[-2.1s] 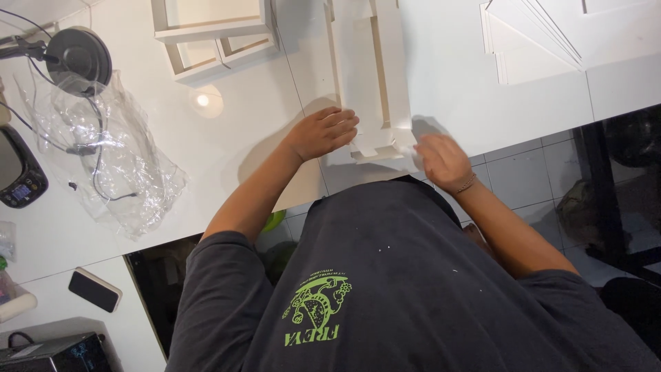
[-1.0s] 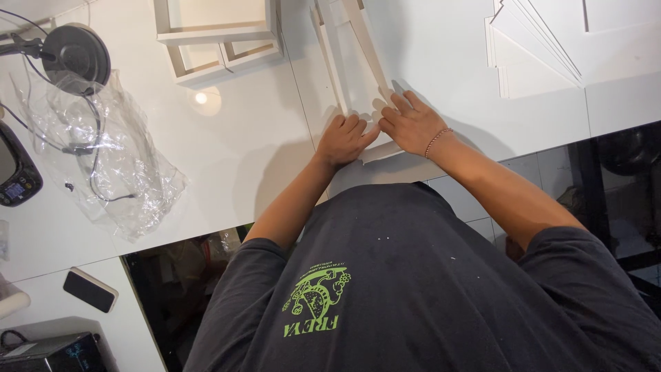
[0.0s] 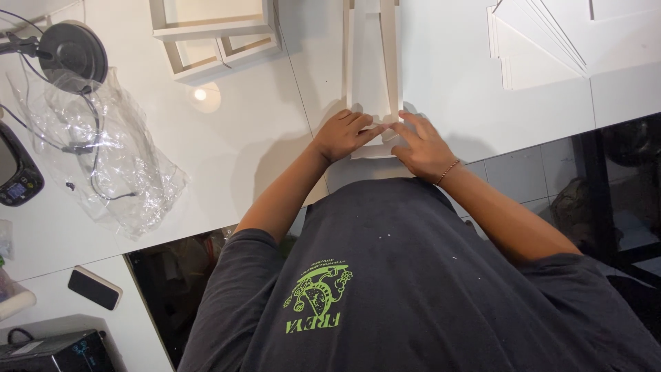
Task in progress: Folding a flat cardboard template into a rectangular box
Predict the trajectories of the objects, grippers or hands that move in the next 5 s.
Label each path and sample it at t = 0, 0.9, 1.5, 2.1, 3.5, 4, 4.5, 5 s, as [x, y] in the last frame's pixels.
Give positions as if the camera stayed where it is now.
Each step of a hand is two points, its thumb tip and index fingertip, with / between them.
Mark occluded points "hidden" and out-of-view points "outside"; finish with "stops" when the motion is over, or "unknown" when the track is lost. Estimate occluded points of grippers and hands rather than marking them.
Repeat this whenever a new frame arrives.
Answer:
white cardboard box template: [371, 66] [368, 61] [365, 58] [357, 48] [363, 55] [365, 54] [378, 48] [392, 44]
left hand: [372, 127]/[383, 127] [352, 138]/[357, 128] [359, 128]/[353, 108] [369, 125]/[361, 102] [370, 121]/[361, 118] [366, 124]/[358, 121] [350, 109]/[347, 82] [360, 61]/[359, 41]
right hand: [390, 145]/[396, 149] [394, 128]/[388, 117] [383, 126]/[385, 101] [375, 117]/[371, 100] [365, 130]/[379, 117] [373, 120]/[379, 115] [385, 117]/[385, 118] [369, 122]/[366, 106]

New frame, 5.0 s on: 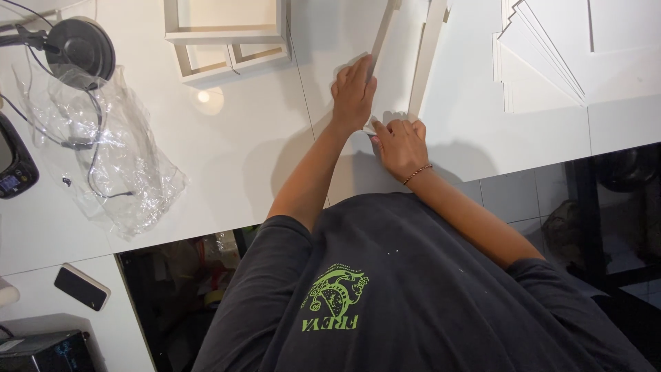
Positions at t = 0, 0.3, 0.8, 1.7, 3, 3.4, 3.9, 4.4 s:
white cardboard box template: [403, 64] [401, 63] [403, 63] [385, 82] [381, 109] [378, 122] [405, 125] [415, 116]
left hand: [371, 78]/[371, 59] [371, 90]/[364, 66] [377, 85]/[377, 57] [367, 128]/[357, 101] [390, 169]/[375, 166] [390, 188]/[372, 179] [381, 188]/[353, 143] [388, 180]/[363, 149]
right hand: [377, 137]/[374, 122] [380, 137]/[384, 125] [382, 128]/[392, 134] [414, 143]/[417, 136] [396, 167]/[396, 161] [393, 180]/[393, 173] [397, 182]/[400, 177] [396, 188]/[411, 157]

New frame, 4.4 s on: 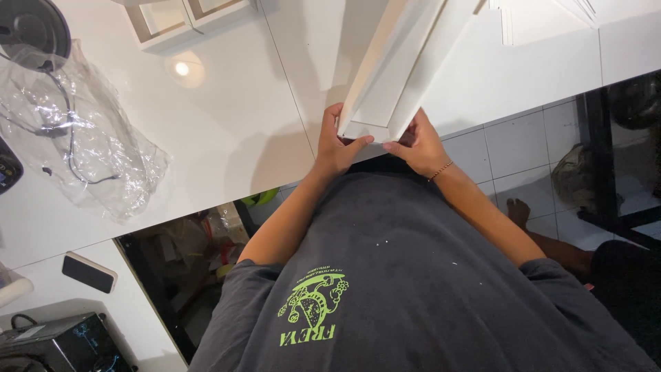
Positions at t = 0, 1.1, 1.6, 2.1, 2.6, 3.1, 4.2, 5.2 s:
white cardboard box template: [398, 62] [378, 81] [374, 83] [369, 80] [364, 93] [367, 107] [366, 100] [356, 113]
left hand: [372, 138]/[345, 106] [352, 98]/[346, 96] [348, 77]/[342, 72] [344, 68]/[342, 46] [307, 102]/[296, 92] [311, 89]/[298, 56] [345, 120]/[330, 120] [364, 135]/[347, 125]
right hand: [383, 146]/[397, 110] [382, 100]/[405, 101] [363, 116]/[398, 80] [368, 118]/[377, 107] [358, 136]/[374, 121] [358, 78]/[362, 66] [360, 73]/[363, 65] [299, 107]/[297, 106]

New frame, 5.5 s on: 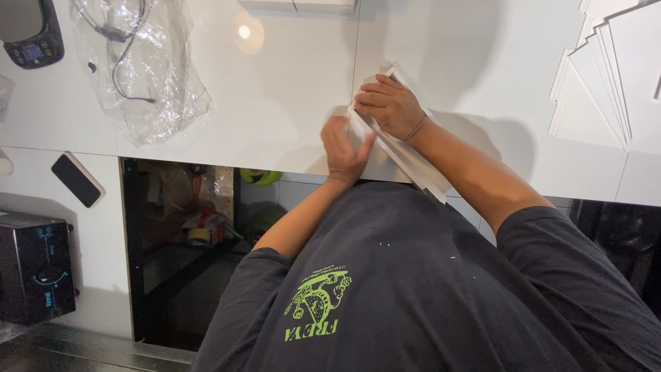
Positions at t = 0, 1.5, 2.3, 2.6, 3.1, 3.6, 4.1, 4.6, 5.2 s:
white cardboard box template: [403, 134] [412, 128] [410, 124] [414, 127] [411, 125] stops
left hand: [376, 135]/[348, 119] [346, 98]/[349, 91] [382, 130]/[374, 137] [385, 130]/[376, 140] [395, 144]/[377, 136] [402, 138]/[368, 82] [395, 128]/[369, 80] [365, 83]/[364, 73] [365, 80]/[367, 68]
right hand: [358, 108]/[356, 106] [392, 76]/[396, 50] [413, 160]/[415, 159] [422, 110]/[432, 102] [418, 106]/[426, 102] [422, 109]/[423, 100] stops

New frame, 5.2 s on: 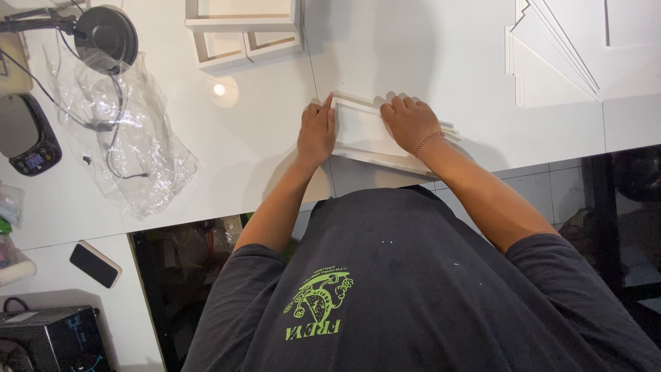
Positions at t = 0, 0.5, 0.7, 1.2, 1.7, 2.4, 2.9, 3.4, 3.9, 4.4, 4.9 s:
white cardboard box template: [385, 132] [386, 134] [386, 135] [386, 135] [386, 139] [384, 94] [385, 88] stops
left hand: [330, 109]/[330, 97] [337, 115]/[329, 103] [335, 121]/[326, 110] [331, 127]/[326, 122] [332, 125]/[328, 122] [360, 143]/[350, 121] [381, 166]/[382, 157] [381, 165]/[390, 158] [372, 151]/[370, 155] [373, 156]/[367, 155] [386, 141]/[384, 138]
right hand: [391, 120]/[389, 113] [388, 119]/[389, 112] [386, 119]/[388, 112] [386, 117]/[388, 112] [386, 118]/[389, 113] [406, 97]/[421, 80] [420, 152]/[411, 146] [415, 145]/[421, 143] [411, 137]/[396, 133] [405, 144]/[405, 142] [402, 145]/[399, 131]

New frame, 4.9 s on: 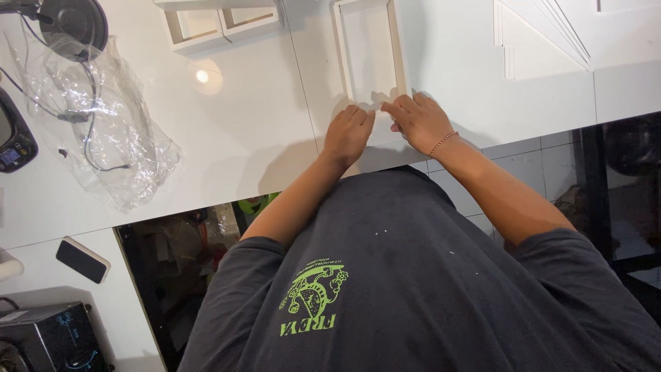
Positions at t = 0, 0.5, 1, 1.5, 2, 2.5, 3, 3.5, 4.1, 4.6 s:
white cardboard box template: [371, 58] [367, 55] [375, 53] [380, 51] [387, 62] [393, 57] [391, 60] [397, 62] [404, 54] [402, 59]
left hand: [372, 120]/[370, 117] [370, 122]/[388, 106] [369, 116]/[385, 104] [371, 113]/[397, 108] [371, 146]/[370, 145] [376, 139]/[369, 138] [378, 135]/[373, 129] [378, 131]/[374, 132] [379, 124]/[370, 111] [389, 120]/[409, 112]
right hand: [389, 123]/[386, 109] [386, 144]/[390, 127] [387, 136]/[392, 123] [386, 152]/[389, 151] [387, 140]/[391, 144] [390, 140]/[398, 138] [398, 134]/[400, 134] [398, 134]/[402, 140] [402, 128]/[415, 121] [405, 139]/[405, 142]

